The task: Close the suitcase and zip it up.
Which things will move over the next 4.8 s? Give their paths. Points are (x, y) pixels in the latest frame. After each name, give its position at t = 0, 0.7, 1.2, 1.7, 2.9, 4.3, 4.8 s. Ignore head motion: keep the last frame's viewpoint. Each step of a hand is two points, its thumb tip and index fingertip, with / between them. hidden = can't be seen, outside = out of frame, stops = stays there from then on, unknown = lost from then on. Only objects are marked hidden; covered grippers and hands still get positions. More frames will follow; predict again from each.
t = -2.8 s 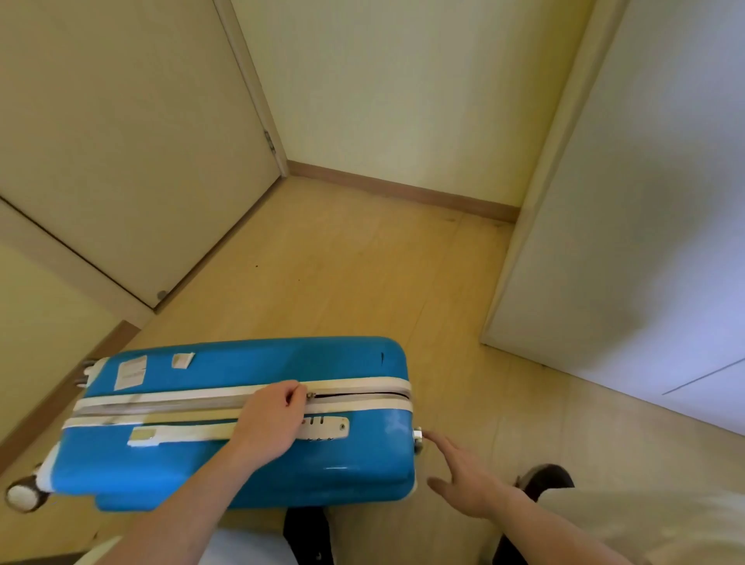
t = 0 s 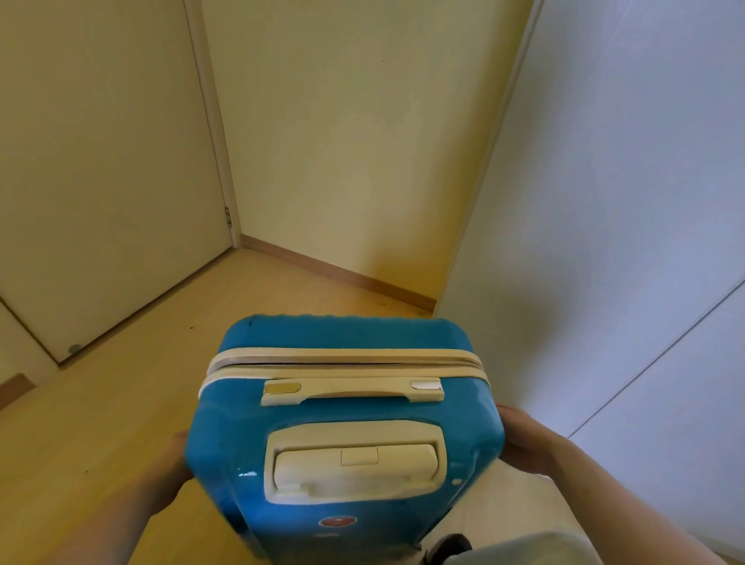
blue hard-shell suitcase: (346, 431) (347, 428) (313, 434) (289, 425) (273, 463) (283, 462) (281, 463)
right hand: (469, 410)/(455, 411) (477, 338)/(482, 367) (275, 333)/(288, 355) (193, 326)/(215, 352) (450, 468)/(446, 492) (381, 459)/(376, 473) (368, 466)/(371, 466)

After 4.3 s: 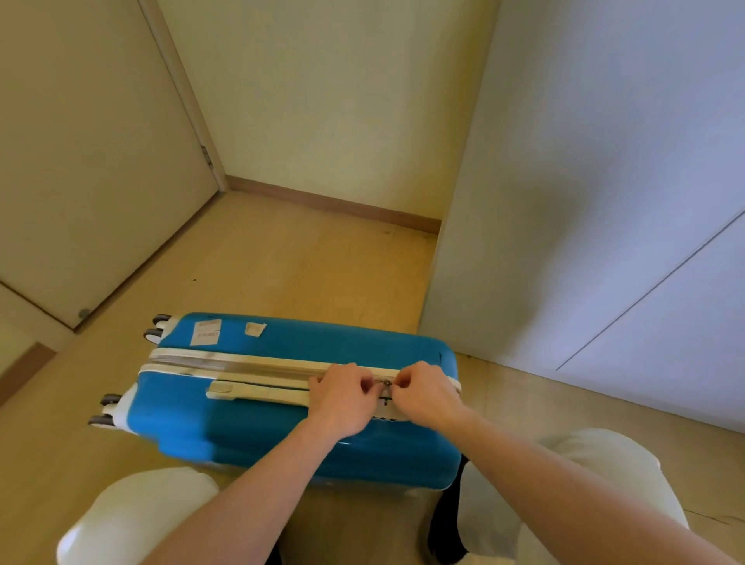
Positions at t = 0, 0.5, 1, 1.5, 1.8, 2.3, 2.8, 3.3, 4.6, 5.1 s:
blue hard-shell suitcase: (297, 400) (295, 401) (296, 400) (297, 399) (293, 396) (296, 398) (261, 394) (224, 398) (235, 369) (262, 267)
left hand: (381, 376)/(369, 399) (376, 381)/(371, 387) (384, 387)/(378, 388) (384, 391)/(379, 386) (391, 390)/(371, 373) (416, 454)/(400, 372) (363, 446)/(345, 345) (217, 383)/(162, 296) (173, 347)/(129, 272) (224, 235)/(197, 186)
right hand: (396, 386)/(393, 399) (384, 394)/(387, 393) (379, 399)/(388, 393) (387, 389)/(391, 389) (474, 372)/(468, 368) (443, 450)/(440, 435) (436, 426)/(414, 407) (348, 354)/(348, 359) (219, 366)/(275, 274) (244, 236)/(283, 189)

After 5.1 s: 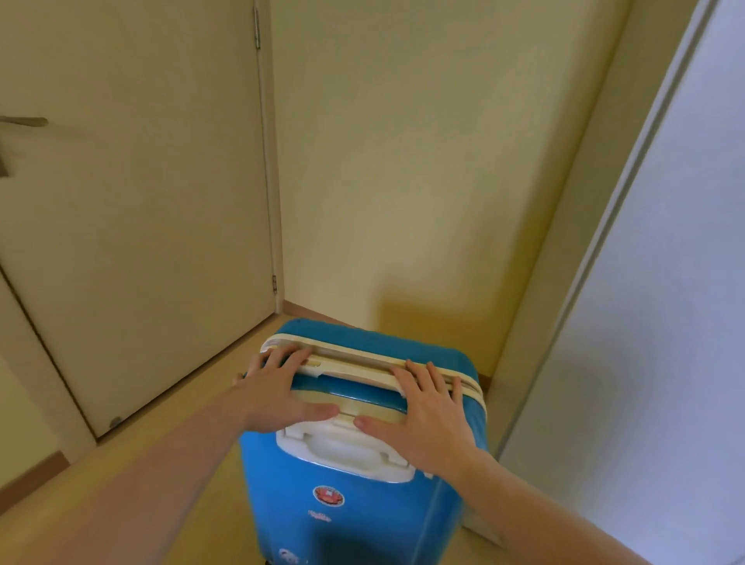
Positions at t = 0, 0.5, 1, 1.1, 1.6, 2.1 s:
blue hard-shell suitcase: (363, 443) (382, 329) (407, 278) (414, 272) (434, 254) (437, 231)
left hand: (337, 405)/(311, 346) (365, 315)/(347, 282) (397, 279)/(380, 254) (404, 274)/(387, 252) (425, 258)/(411, 240) (404, 212)/(407, 196)
right hand: (361, 413)/(391, 363) (378, 315)/(402, 296) (406, 276)/(429, 272) (412, 271)/(434, 269) (433, 253)/(452, 255) (436, 232)/(451, 222)

